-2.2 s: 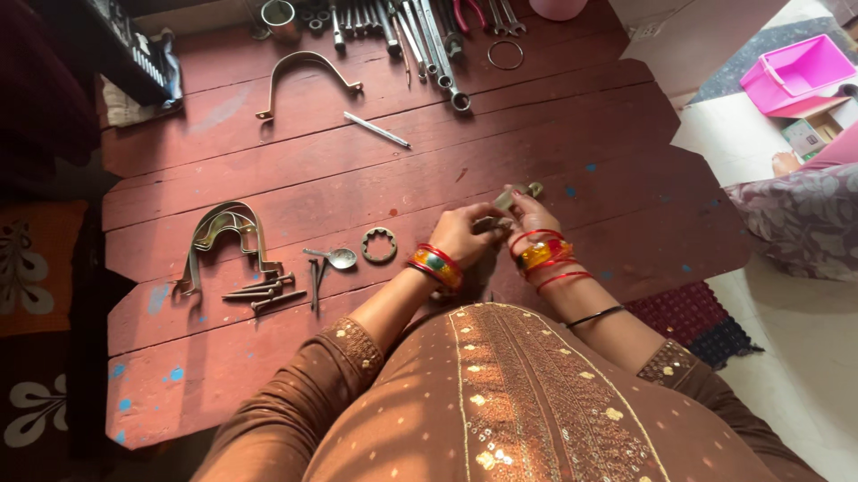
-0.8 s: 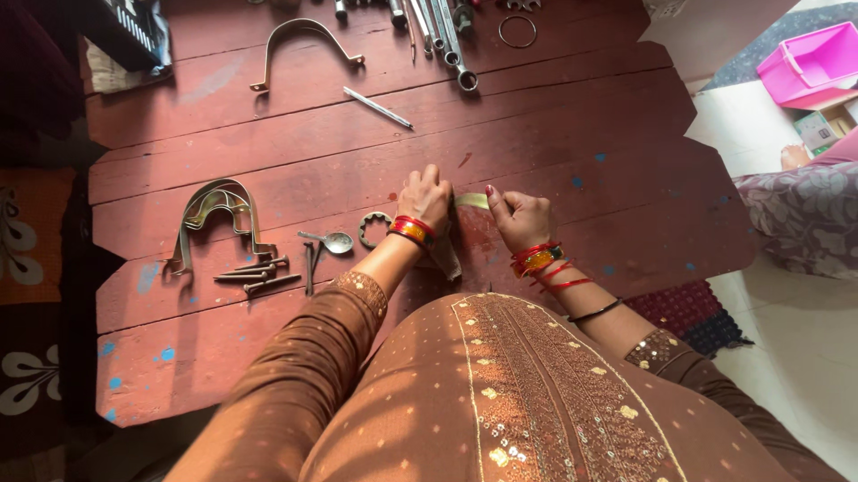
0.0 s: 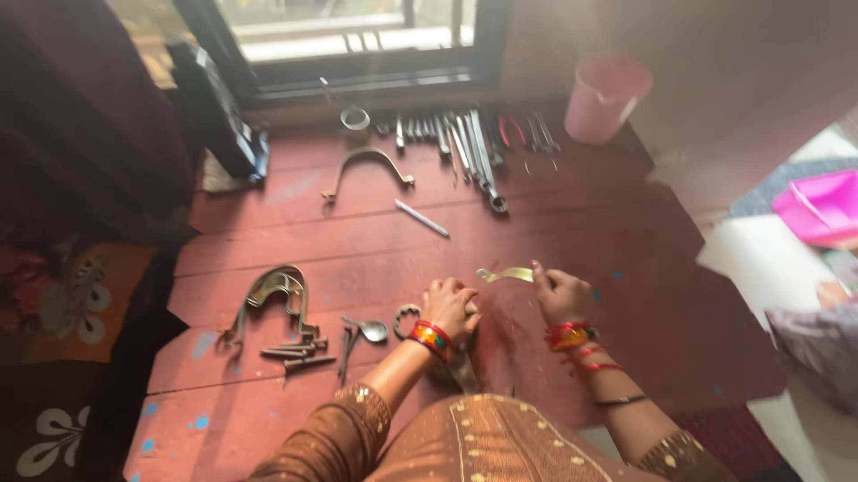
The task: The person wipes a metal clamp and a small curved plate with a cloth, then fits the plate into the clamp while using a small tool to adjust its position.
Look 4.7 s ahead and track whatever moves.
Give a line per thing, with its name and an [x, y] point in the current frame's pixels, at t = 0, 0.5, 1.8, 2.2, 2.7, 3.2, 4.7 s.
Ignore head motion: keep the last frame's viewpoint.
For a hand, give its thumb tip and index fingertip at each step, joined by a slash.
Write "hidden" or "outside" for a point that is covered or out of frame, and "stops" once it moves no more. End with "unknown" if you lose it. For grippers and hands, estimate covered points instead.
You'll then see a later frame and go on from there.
brass U-shaped clamp strap: [513, 273] [402, 222] [357, 156] [355, 148] [362, 153] stops
left hand: [474, 314]/[475, 292] [381, 256]/[384, 244] [330, 208]/[321, 185] [331, 198]/[322, 198] [341, 203]/[321, 176] [393, 244]/[380, 209] [249, 290]/[215, 279]
right hand: [535, 260]/[543, 284] [432, 227]/[435, 225] [408, 195]/[407, 176] [405, 186]/[409, 182] [391, 202]/[401, 164] [398, 242]/[389, 206] [304, 324]/[328, 280]

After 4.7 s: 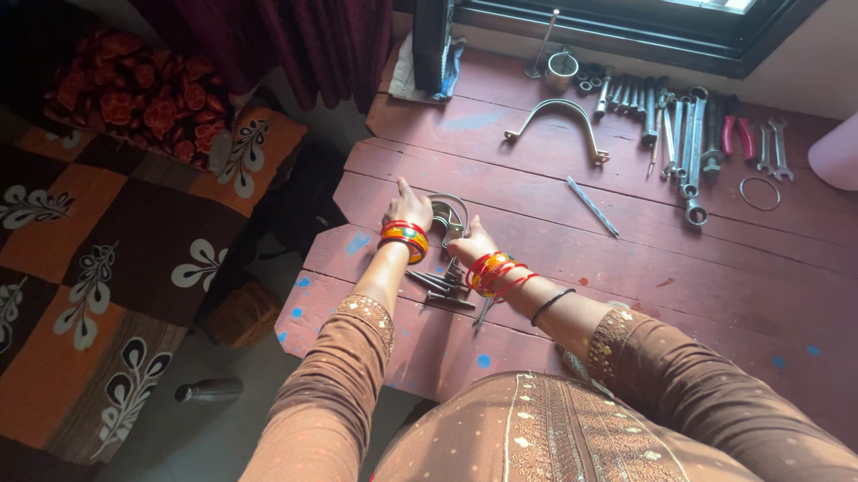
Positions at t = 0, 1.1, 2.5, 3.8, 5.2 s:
beige wiping cloth: [574, 364] [574, 364] [574, 364] [653, 364] [582, 355]
brass U-shaped clamp strap: [446, 202] [498, 178] [705, 268] [687, 372] [659, 331]
large U-shaped metal clamp: [446, 197] [482, 228] [427, 196] [455, 199] [455, 199]
left hand: [423, 197]/[395, 175] [462, 186]/[469, 172] [484, 203]/[497, 200] [691, 348]/[706, 341] [605, 330]/[629, 315]
right hand: [453, 248]/[483, 216] [513, 211]/[516, 211] [713, 258]/[709, 248] [693, 366]/[671, 368] [670, 329]/[679, 358]

